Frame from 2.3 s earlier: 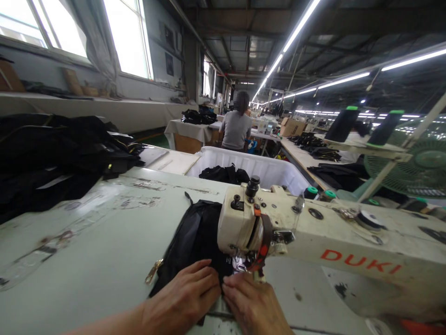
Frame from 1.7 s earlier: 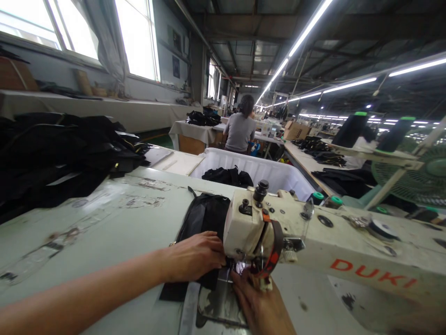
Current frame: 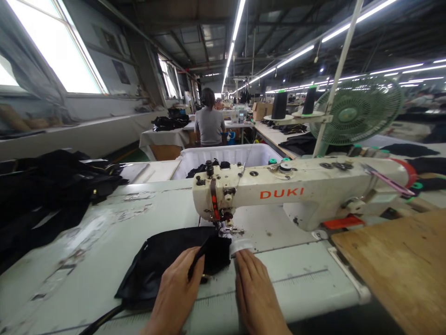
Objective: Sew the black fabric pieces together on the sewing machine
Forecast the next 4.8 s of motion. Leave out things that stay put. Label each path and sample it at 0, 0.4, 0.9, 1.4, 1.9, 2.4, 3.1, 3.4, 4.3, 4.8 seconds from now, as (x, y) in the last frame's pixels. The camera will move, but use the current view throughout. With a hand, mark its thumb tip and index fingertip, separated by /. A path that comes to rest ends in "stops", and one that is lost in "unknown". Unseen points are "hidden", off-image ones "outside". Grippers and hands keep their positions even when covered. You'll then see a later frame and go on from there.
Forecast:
black fabric zipper pouch: (174, 264) (173, 262) (173, 262) (172, 260) (170, 260) (170, 250) (169, 255) (173, 254) stops
left hand: (203, 259)/(206, 250) (201, 255)/(205, 243) (200, 281)/(229, 256) (203, 279)/(230, 257) (222, 293)/(230, 254) (211, 268)/(220, 239) (214, 270)/(216, 238) (209, 267)/(209, 261) (201, 277)/(206, 260) (202, 268)/(206, 253)
right hand: (246, 278)/(236, 253) (220, 283)/(210, 262) (211, 285)/(209, 277) (215, 286)/(209, 276) (246, 271)/(229, 265) (230, 248)/(215, 232) (241, 250)/(227, 242) (231, 262)/(222, 254) (215, 257)/(215, 259) (214, 250)/(211, 250)

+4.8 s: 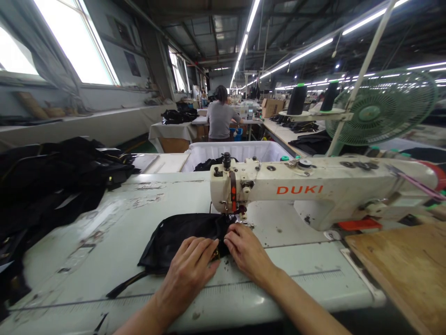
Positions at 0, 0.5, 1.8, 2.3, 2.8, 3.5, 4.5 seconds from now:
left hand: (216, 257)/(220, 243) (210, 262)/(215, 249) (211, 255)/(215, 250) (214, 264)/(218, 265) (220, 268)/(222, 272) (224, 260)/(227, 262) (224, 259)/(227, 261)
right hand: (227, 241)/(224, 241) (215, 266)/(212, 261) (216, 249)/(216, 249) (220, 254)/(220, 259) (238, 264)/(221, 263) (242, 248)/(235, 249) (240, 269)/(232, 261)

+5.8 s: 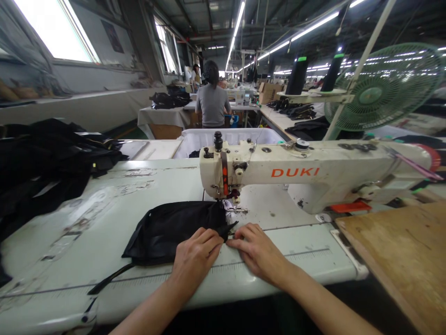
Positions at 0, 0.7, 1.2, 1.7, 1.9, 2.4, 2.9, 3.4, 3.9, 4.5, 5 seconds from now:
black fabric zipper pouch: (177, 231) (176, 231) (176, 232) (176, 231) (176, 231) (174, 231) (173, 230) (175, 230) (174, 229) (175, 221) (176, 217)
left hand: (221, 244)/(224, 246) (218, 246)/(226, 246) (216, 246)/(226, 246) (217, 249)/(228, 244) (217, 250)/(228, 246) (217, 251)/(229, 249) (218, 247)/(227, 251) (218, 251)/(225, 251) (216, 248)/(226, 250) (219, 234)/(222, 238) (216, 230)/(223, 233)
right hand: (241, 248)/(226, 245) (238, 246)/(224, 242) (229, 224)/(236, 230) (232, 222)/(237, 227) (229, 222)/(230, 226) (231, 242)/(221, 232) (233, 239)/(223, 232) (232, 241)/(224, 227) (232, 240)/(222, 228) (225, 224)/(220, 220) (225, 221)/(221, 215)

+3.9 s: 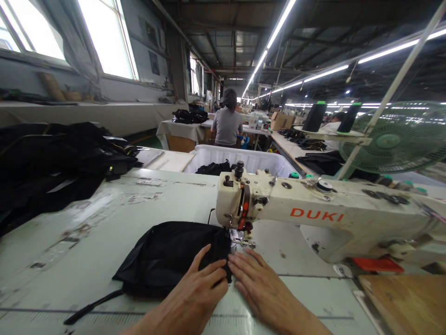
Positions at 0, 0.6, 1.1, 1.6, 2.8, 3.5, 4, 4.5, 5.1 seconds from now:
black fabric zipper pouch: (175, 257) (177, 246) (179, 242) (182, 233) (183, 228) (185, 220) (174, 226) (161, 234) (154, 265)
left hand: (218, 290)/(230, 296) (222, 272)/(226, 277) (220, 265)/(227, 271) (217, 259)/(226, 263) (220, 255)/(233, 249) (220, 242)/(227, 244) unknown
right hand: (237, 283)/(227, 264) (231, 260)/(225, 252) (232, 256)/(227, 246) (241, 253)/(231, 241) (243, 257)/(227, 242) (244, 253)/(230, 243) unknown

